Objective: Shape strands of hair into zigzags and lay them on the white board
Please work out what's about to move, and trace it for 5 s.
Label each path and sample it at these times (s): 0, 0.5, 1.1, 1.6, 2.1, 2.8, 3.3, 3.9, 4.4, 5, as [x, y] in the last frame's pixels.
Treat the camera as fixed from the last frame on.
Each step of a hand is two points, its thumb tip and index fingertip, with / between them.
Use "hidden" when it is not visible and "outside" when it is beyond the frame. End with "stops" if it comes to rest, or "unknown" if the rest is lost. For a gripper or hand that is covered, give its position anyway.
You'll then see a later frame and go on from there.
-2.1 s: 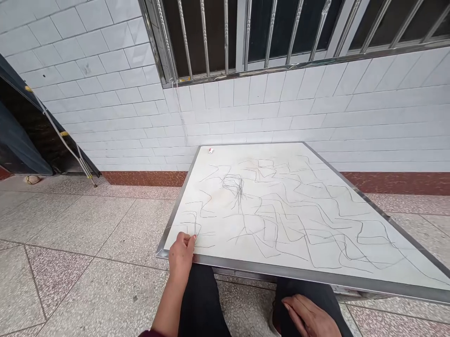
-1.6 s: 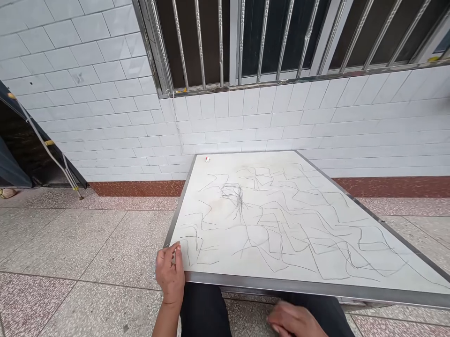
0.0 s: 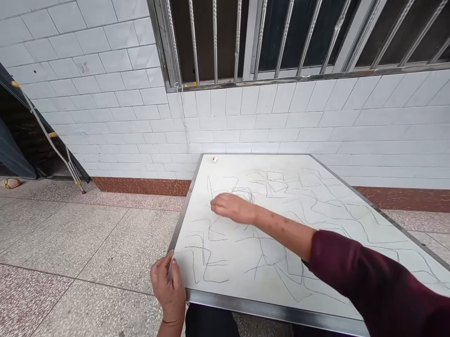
thin pale hair strand: [210, 191] [249, 315] outside outside outside outside outside outside outside outside
left hand: [174, 263]/[173, 254] [248, 287]/[245, 272] outside outside outside/[302, 315] outside/[291, 317] outside/[289, 319] outside/[288, 322] outside/[283, 322] outside/[282, 327]
right hand: [219, 208]/[213, 214] outside outside/[331, 312] [359, 335]/[343, 328] [343, 327]/[332, 321] outside outside outside outside outside

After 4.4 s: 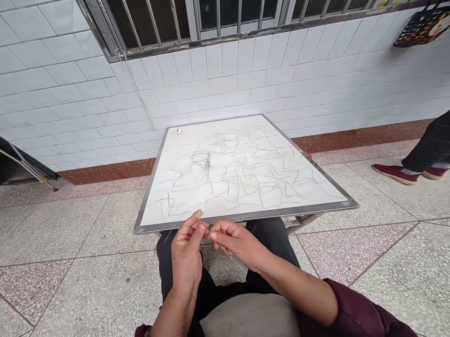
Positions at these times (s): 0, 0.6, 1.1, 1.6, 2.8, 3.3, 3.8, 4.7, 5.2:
thin pale hair strand: [207, 232] [205, 233] [205, 232] [201, 230] [213, 228] [210, 231] [215, 237] [214, 229] [223, 225]
left hand: [202, 223]/[197, 211] [204, 224]/[196, 213] [203, 225]/[197, 213] [200, 223]/[195, 213] [215, 230]/[212, 216] [209, 226]/[205, 216] [214, 232]/[213, 222] [221, 229]/[203, 210] [212, 227]/[203, 209]
right hand: [210, 234]/[214, 241] [209, 241]/[210, 242] [210, 237]/[211, 242] [210, 241]/[206, 241] [219, 239]/[218, 241] [216, 236]/[214, 237] [219, 236]/[219, 239] [215, 230]/[214, 222] [225, 228]/[222, 228]

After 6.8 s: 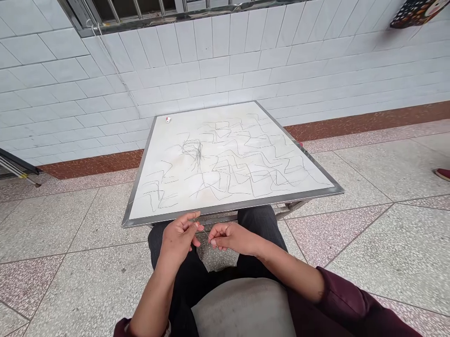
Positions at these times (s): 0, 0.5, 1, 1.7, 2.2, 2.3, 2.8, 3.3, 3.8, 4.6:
thin pale hair strand: [207, 236] [209, 225] [206, 221] [205, 232] [210, 233] [212, 233] [217, 239] [223, 238] [204, 237] [209, 227]
left hand: [200, 223]/[200, 214] [188, 213]/[189, 207] [200, 226]/[202, 219] [201, 223]/[201, 217] [208, 231]/[205, 216] [211, 232]/[206, 216] [216, 239]/[211, 221] [219, 241]/[213, 221] [215, 237]/[204, 215] [216, 234]/[208, 215]
right hand: [208, 246]/[211, 243] [213, 237]/[213, 237] [212, 233]/[213, 230] [210, 233]/[212, 232] [212, 230]/[214, 233] [213, 231]/[216, 232] [224, 236]/[222, 235] [231, 229]/[231, 232] [204, 236]/[205, 235] [213, 224]/[205, 213]

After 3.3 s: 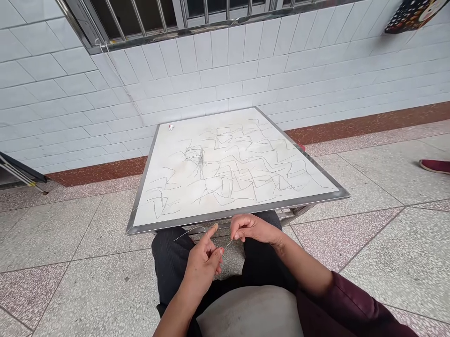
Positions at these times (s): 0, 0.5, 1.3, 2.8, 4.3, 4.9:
thin pale hair strand: [226, 245] [207, 244] [212, 234] [214, 230] [222, 238] [218, 237]
left hand: [223, 248]/[216, 227] [219, 244]/[207, 221] [220, 241]/[211, 222] [199, 239]/[212, 226] [233, 247]/[236, 246] [223, 244]/[225, 240]
right hand: [235, 236]/[235, 238] [208, 243]/[209, 242] [217, 231]/[208, 220] [220, 229]/[214, 232] [218, 221]/[217, 219] [215, 219]/[214, 218]

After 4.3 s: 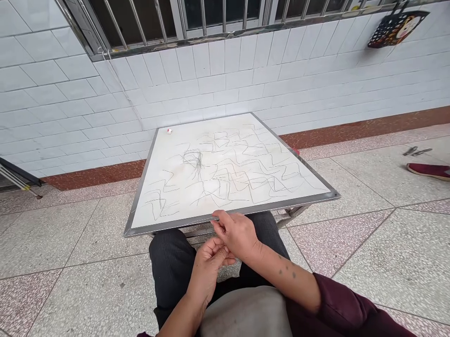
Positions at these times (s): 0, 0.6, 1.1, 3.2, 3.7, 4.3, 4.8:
thin pale hair strand: [219, 238] [216, 236] [218, 238] [167, 175] [160, 170] [166, 169] [166, 169]
left hand: [230, 245]/[233, 245] [220, 243]/[222, 239] [222, 248]/[224, 243] [167, 168]/[166, 169] [161, 164]/[159, 165] [217, 241]/[218, 249] [217, 258]/[219, 254]

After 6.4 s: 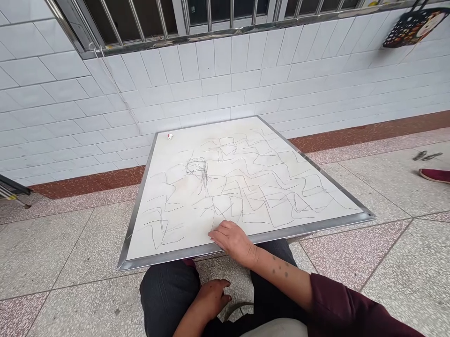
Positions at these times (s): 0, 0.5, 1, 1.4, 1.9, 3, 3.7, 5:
thin dark hair strand: hidden hidden hidden [218, 231] [226, 220] [230, 241] [228, 239] [219, 254]
left hand: [230, 300]/[232, 286] [229, 300]/[231, 287] [230, 301]/[229, 289] [228, 301]/[227, 289] [226, 302]/[227, 289] [219, 257]/[220, 249] [212, 246]/[204, 229] [204, 267]/[207, 250]
right hand: [213, 238]/[210, 238] [224, 251]/[218, 250] [223, 251]/[218, 251] [219, 234]/[218, 235] [229, 221]/[226, 220] [244, 234]/[234, 234] [247, 241]/[237, 231] [231, 253]/[226, 253]

